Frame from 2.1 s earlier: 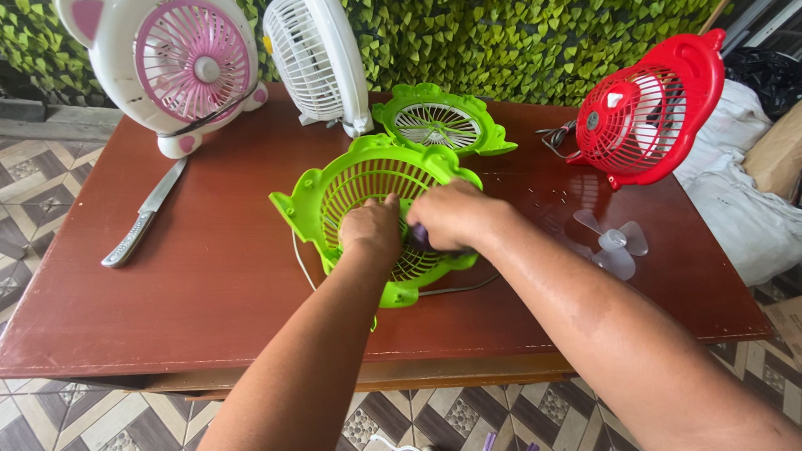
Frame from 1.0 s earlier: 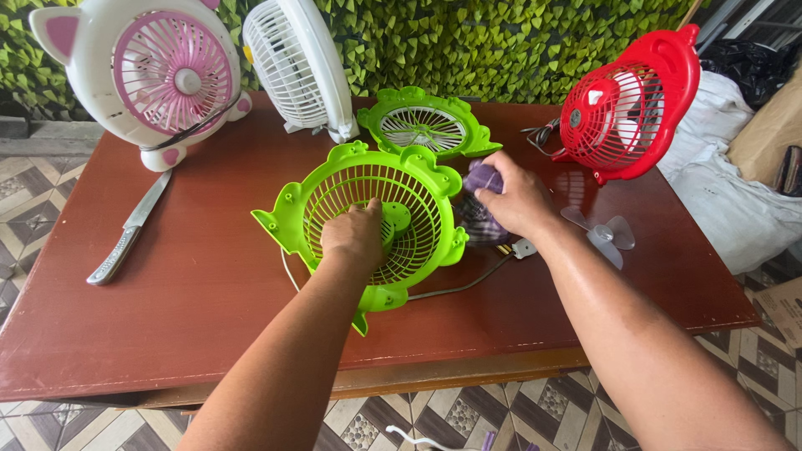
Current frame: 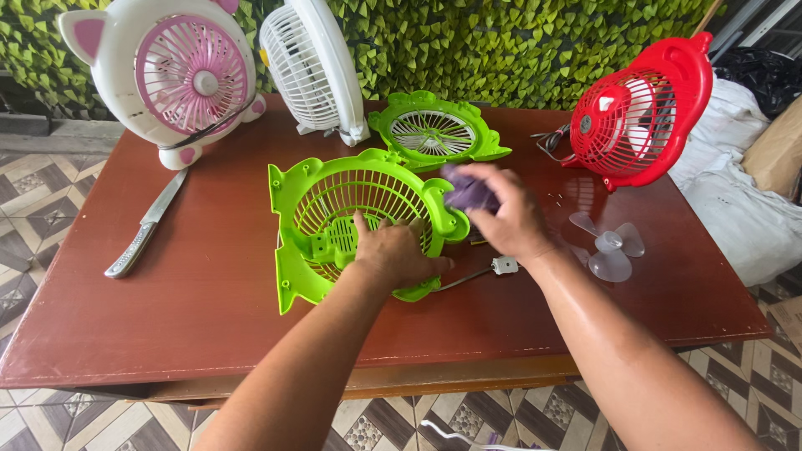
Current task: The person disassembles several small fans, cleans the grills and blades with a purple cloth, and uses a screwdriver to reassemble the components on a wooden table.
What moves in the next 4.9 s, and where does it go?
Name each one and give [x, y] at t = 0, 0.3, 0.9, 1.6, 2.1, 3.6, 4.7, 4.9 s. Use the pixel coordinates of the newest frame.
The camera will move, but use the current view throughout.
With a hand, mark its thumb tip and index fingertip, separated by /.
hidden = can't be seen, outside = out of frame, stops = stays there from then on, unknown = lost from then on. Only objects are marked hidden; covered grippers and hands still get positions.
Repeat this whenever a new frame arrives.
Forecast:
green fan rear housing with cord: [361, 228] [357, 225] [358, 221] [338, 192] [348, 190] [366, 191] [341, 189] [339, 187]
purple cloth: [467, 192] [440, 198] [451, 194] [447, 184] [398, 196] [437, 187] [388, 191] [389, 185]
left hand: [448, 268]/[419, 228] [435, 266]/[421, 227] [430, 275]/[420, 229] [333, 180]/[353, 158] [357, 169]/[369, 175] [371, 166]/[381, 153] [352, 157]/[368, 168] [367, 147]/[370, 170]
right hand: [468, 207]/[463, 172] [446, 204]/[423, 186] [466, 203]/[449, 176] [464, 177]/[477, 137] [393, 198]/[387, 165] [404, 166]/[402, 145] [367, 180]/[377, 165] [361, 181]/[379, 166]

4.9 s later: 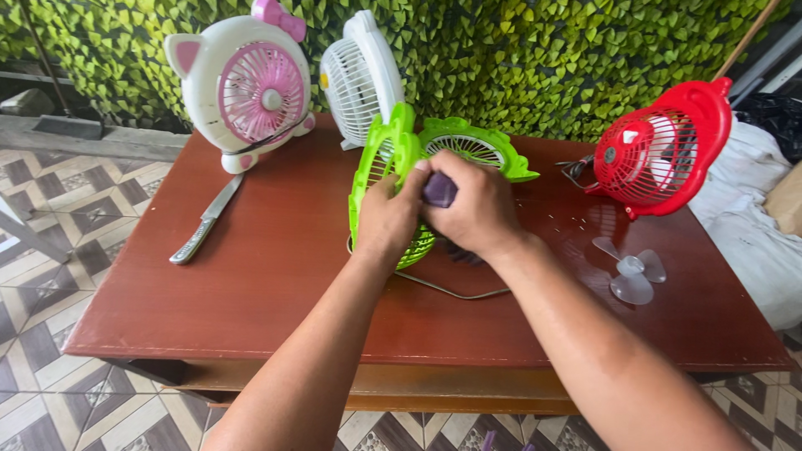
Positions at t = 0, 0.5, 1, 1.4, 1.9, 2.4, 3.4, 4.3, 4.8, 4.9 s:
purple cloth: [440, 194] [457, 234] [452, 218] [449, 214] [460, 214] [441, 217] [445, 238] [442, 220] [428, 221] [428, 224]
left hand: [422, 161]/[418, 181] [407, 155]/[416, 194] [411, 158]/[412, 201] [415, 161]/[416, 199] [412, 159]/[414, 202] [409, 157]/[417, 184] [404, 155]/[415, 186] [398, 155]/[410, 185] [403, 157]/[416, 168] [402, 158]/[421, 182]
right hand: [416, 190]/[433, 177] [438, 217]/[444, 197] [434, 217]/[438, 196] [435, 207]/[440, 194] [441, 205]/[453, 186] [429, 219]/[435, 189] [433, 241]/[437, 221] [429, 222]/[435, 199] [410, 222]/[419, 190] [409, 227]/[421, 195]

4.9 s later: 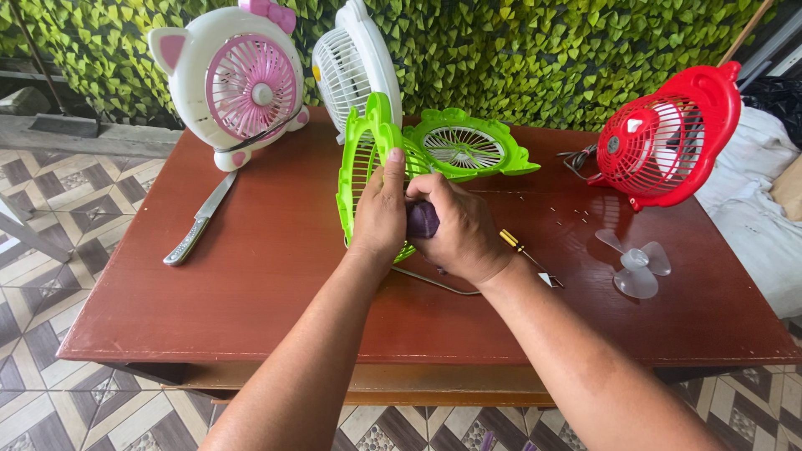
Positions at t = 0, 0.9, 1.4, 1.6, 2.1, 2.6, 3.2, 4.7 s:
green fan rear housing with cord: [383, 183] [386, 181] [381, 193] [361, 196] [318, 235] [319, 248] stops
purple cloth: [422, 219] [454, 180] [437, 186] [429, 183] [390, 220] [391, 228] [399, 242] [400, 238]
left hand: [395, 152]/[416, 177] [435, 170]/[415, 171] [390, 169]/[399, 165] [340, 175]/[350, 163] [265, 243]/[287, 239] [265, 225]/[244, 222] [349, 277]/[338, 191] [368, 260]/[347, 189]
right hand: [403, 222]/[414, 190] [441, 145]/[466, 125] [436, 184]/[456, 134] [422, 193]/[434, 157] [378, 214]/[389, 185] [376, 218]/[378, 192] [391, 236]/[392, 223] [395, 245]/[390, 222]

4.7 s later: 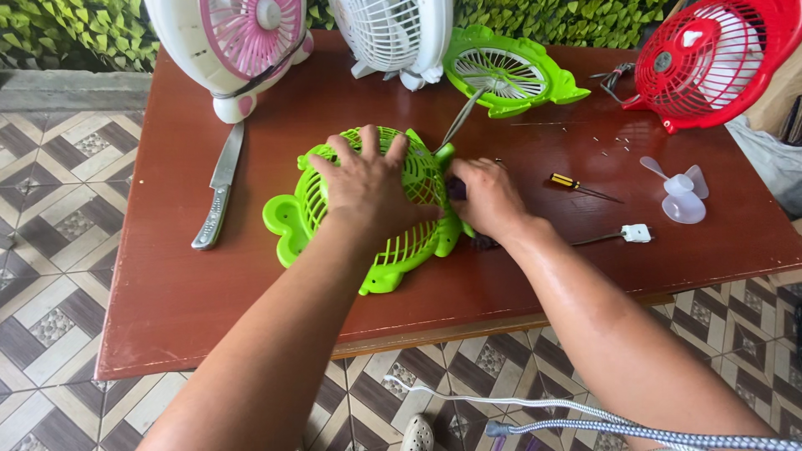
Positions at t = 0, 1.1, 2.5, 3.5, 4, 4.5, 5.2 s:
green fan rear housing with cord: [372, 208] [374, 207] [393, 236] [378, 252] [373, 225] stops
purple cloth: [457, 192] [462, 182] [481, 228] [536, 206] [516, 230] [448, 194] [458, 221]
left hand: [439, 221]/[398, 138] [442, 224]/[407, 133] [450, 212]/[412, 145] [393, 297]/[422, 185] [434, 230]/[379, 141] unknown
right hand: [449, 200]/[447, 174] [454, 176]/[456, 159] [468, 205]/[470, 190] [538, 150]/[553, 152] [501, 199]/[514, 176] [440, 184]/[439, 168] [449, 199]/[448, 180]

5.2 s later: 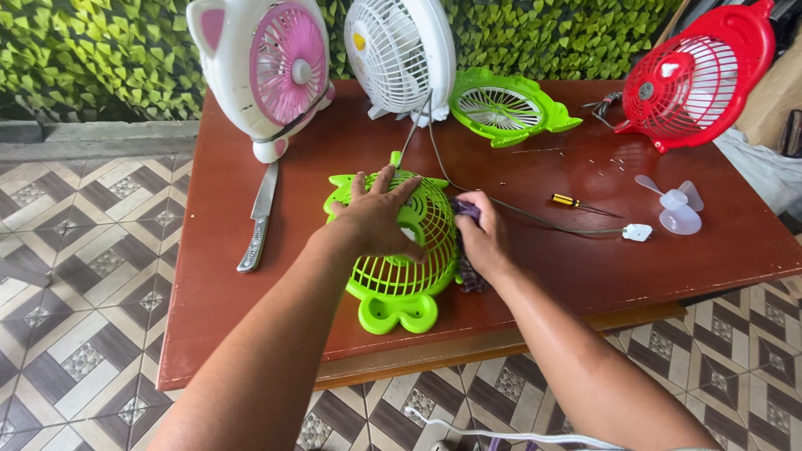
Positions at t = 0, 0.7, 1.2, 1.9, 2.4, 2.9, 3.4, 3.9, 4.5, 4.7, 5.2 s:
green fan rear housing with cord: [393, 244] [390, 240] [391, 236] [388, 244] [408, 254] [411, 249] [411, 249] [413, 246] [419, 243] [416, 250] [416, 241]
purple cloth: [466, 234] [428, 213] [439, 202] [437, 210] [482, 238] [478, 222] [476, 220] [484, 212] [481, 204] [471, 209] [493, 221]
left hand: [422, 269]/[418, 175] [416, 265]/[412, 173] [416, 263]/[411, 173] [414, 280]/[403, 176] [430, 301]/[432, 196] [439, 294]/[438, 191] [439, 296]/[437, 192] [443, 294]/[441, 189] [460, 282]/[440, 185] [468, 248]/[436, 183] [463, 233]/[443, 176]
right hand: [457, 214]/[455, 198] [431, 225]/[424, 201] [439, 214]/[430, 188] [434, 226]/[431, 197] [470, 220]/[470, 203] [473, 214]/[470, 195] [458, 186]/[455, 177] [473, 199]/[465, 184] [475, 196]/[479, 171] [470, 222]/[466, 193] [484, 211]/[480, 196]

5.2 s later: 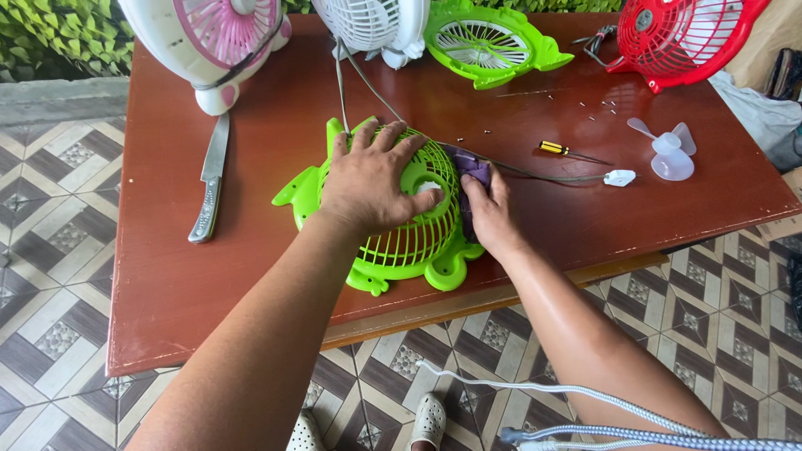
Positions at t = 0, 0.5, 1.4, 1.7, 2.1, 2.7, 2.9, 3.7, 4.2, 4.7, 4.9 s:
green fan rear housing with cord: [387, 207] [381, 208] [394, 211] [396, 211] [395, 211] [388, 232] [387, 227] stops
purple cloth: [471, 182] [457, 169] [469, 175] [482, 209] [480, 203] [334, 126] [370, 175] [315, 182] [304, 191] [310, 182] [322, 171]
left hand: [437, 196]/[415, 133] [433, 187]/[417, 134] [448, 183]/[420, 134] [389, 181]/[337, 134] [378, 174]/[333, 145] [374, 150]/[313, 88] [404, 194]/[357, 134] [326, 184]/[302, 172] [321, 190]/[292, 180] [321, 184]/[294, 179] [332, 177]/[306, 170]
right hand: [462, 171]/[457, 154] [455, 178]/[454, 151] [470, 179]/[474, 156] [477, 191]/[484, 176] [472, 199]/[473, 188] [427, 138]/[409, 106] [410, 198]/[394, 159] [380, 156]/[388, 132] stops

